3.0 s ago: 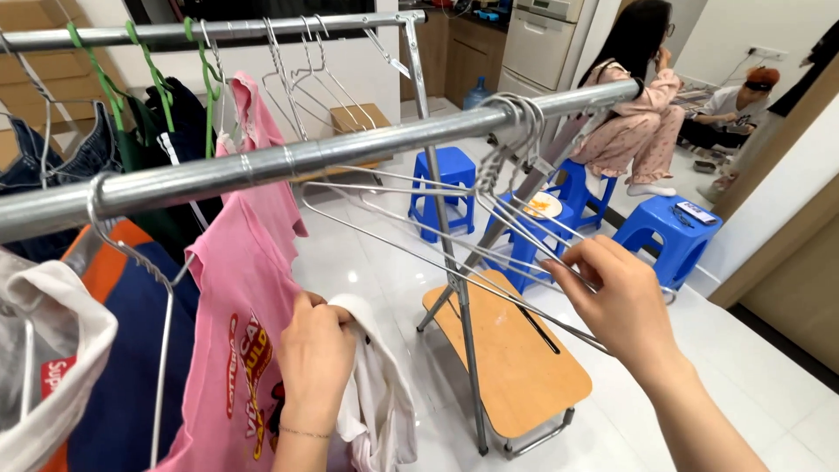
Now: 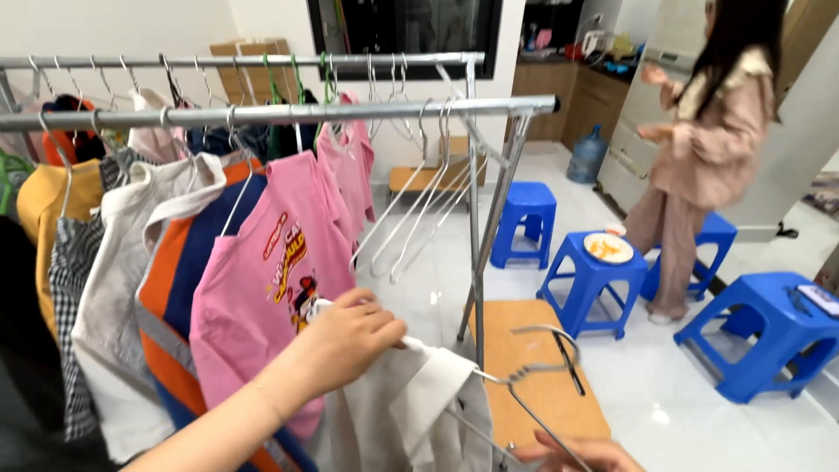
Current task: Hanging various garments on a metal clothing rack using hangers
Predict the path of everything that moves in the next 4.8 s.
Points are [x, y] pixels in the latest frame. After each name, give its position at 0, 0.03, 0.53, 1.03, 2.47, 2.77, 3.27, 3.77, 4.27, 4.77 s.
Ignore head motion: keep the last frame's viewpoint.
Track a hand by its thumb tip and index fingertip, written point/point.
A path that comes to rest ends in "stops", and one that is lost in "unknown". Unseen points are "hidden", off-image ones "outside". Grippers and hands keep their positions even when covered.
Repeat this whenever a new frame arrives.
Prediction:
white collared shirt: [406, 413] [400, 414] [402, 465] [414, 454] [352, 372] [284, 273] [292, 248] [312, 287] [335, 303] [335, 303]
silver wire hanger: [516, 409] [518, 413] [507, 409] [423, 361] [365, 321] [304, 174] [293, 138] [293, 138] hidden hidden
left hand: [393, 333]/[392, 339] [403, 342]/[396, 347] [404, 360]/[393, 374] [359, 400]/[381, 369] [363, 364]/[371, 357] [306, 286]/[318, 272] [286, 316]/[285, 297] [182, 387]/[205, 368] outside unknown

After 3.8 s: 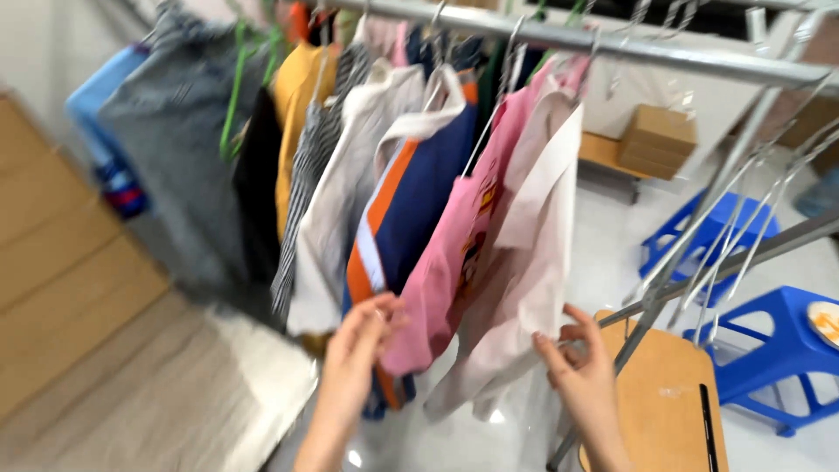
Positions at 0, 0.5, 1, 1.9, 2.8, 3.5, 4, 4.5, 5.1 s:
white collared shirt: [524, 262] [554, 258] stops
left hand: [377, 314]/[395, 300] outside unknown
right hand: [539, 335]/[561, 308] [448, 404]/[453, 398] outside outside outside outside unknown

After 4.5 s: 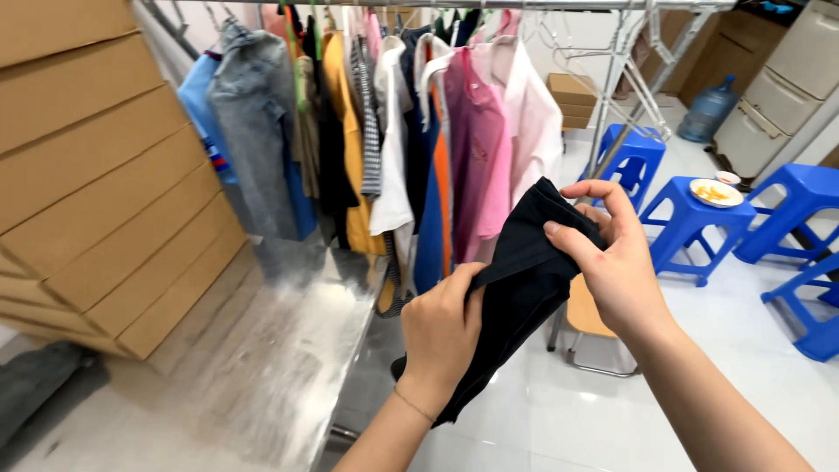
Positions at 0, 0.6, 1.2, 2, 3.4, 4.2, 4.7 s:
black and green polo shirt: [511, 288] [592, 243] [564, 207] [579, 214] [460, 151] [477, 162] [511, 192]
left hand: [475, 283]/[482, 274] [546, 239]/[558, 234] [560, 185]/[566, 184] [482, 199]/[487, 193] [465, 90]/[501, 95] [516, 197]/[512, 153] [531, 217]/[520, 196]
right hand: [552, 228]/[565, 199] [611, 217]/[613, 180] [608, 210]/[581, 201] [738, 194]/[736, 206] [439, 246]/[449, 225] [524, 170]/[528, 169] [546, 196]/[538, 203]

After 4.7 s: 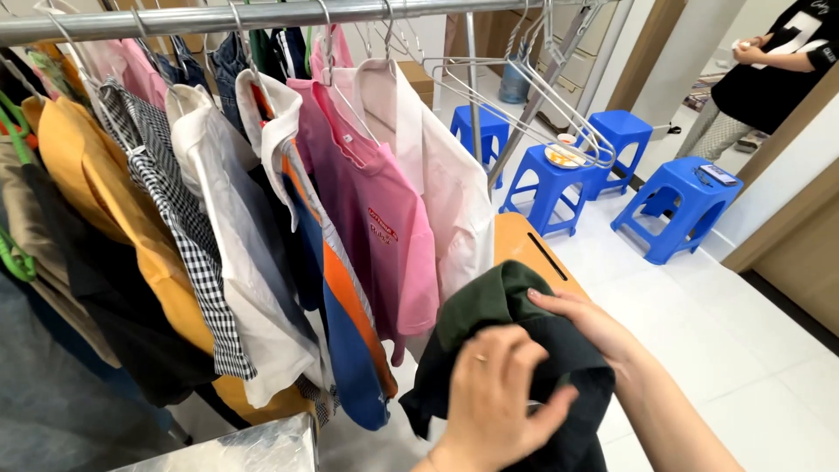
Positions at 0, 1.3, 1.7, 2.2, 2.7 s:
black and green polo shirt: [524, 354] [508, 267] [533, 242] [480, 234] [468, 273]
silver wire hanger: hidden hidden hidden [517, 94] [528, 132]
left hand: [570, 384]/[539, 354] [437, 274]/[446, 246] [476, 244]/[477, 215] [456, 218]/[456, 192] [450, 225]/[447, 204]
right hand: [528, 294]/[519, 306] [525, 245]/[526, 241] [595, 141]/[605, 134] [561, 130]/[576, 150] [591, 193]/[597, 218]

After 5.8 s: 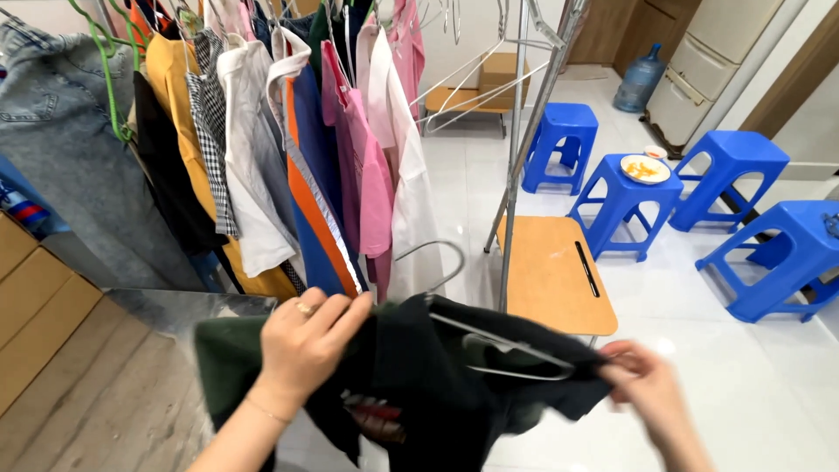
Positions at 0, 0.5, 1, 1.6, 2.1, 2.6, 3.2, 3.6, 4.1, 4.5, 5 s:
black and green polo shirt: [419, 387] [516, 379] [569, 386] [501, 306] [438, 185] [419, 97] [433, 158] [445, 196] [418, 228] stops
silver wire hanger: [478, 344] [484, 318] [610, 327] [546, 289] [435, 149] [433, 19] [417, 41] stops
left hand: [344, 296]/[369, 299] [418, 319]/[435, 312] [444, 285]/[442, 285] [464, 232]/[444, 211] [449, 177]/[435, 138] [431, 154]/[433, 136] [416, 233]/[418, 225] [354, 306]/[353, 290] outside outside unknown
right hand: [596, 371]/[598, 358] [566, 390]/[571, 337] [731, 376]/[737, 377] [605, 366]/[609, 361] [458, 248]/[466, 248] [435, 91]/[444, 99] [454, 214]/[455, 217] [487, 291]/[485, 274] [389, 346]/[379, 338] outside outside

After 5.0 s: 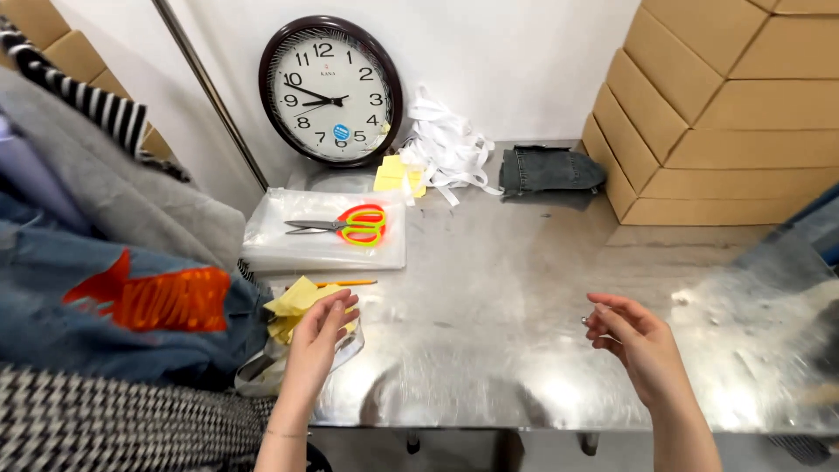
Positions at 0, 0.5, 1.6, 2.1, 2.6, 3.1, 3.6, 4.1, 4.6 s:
dark gray denim shorts: [551, 173] [551, 173] [565, 280] [638, 387] outside outside outside outside outside
left hand: [339, 305]/[351, 295] [391, 245]/[399, 244] [495, 261]/[532, 274] unknown
right hand: [602, 309]/[589, 301] [572, 211]/[569, 214] [614, 283]/[592, 287] [712, 407]/[681, 397] outside outside outside outside unknown

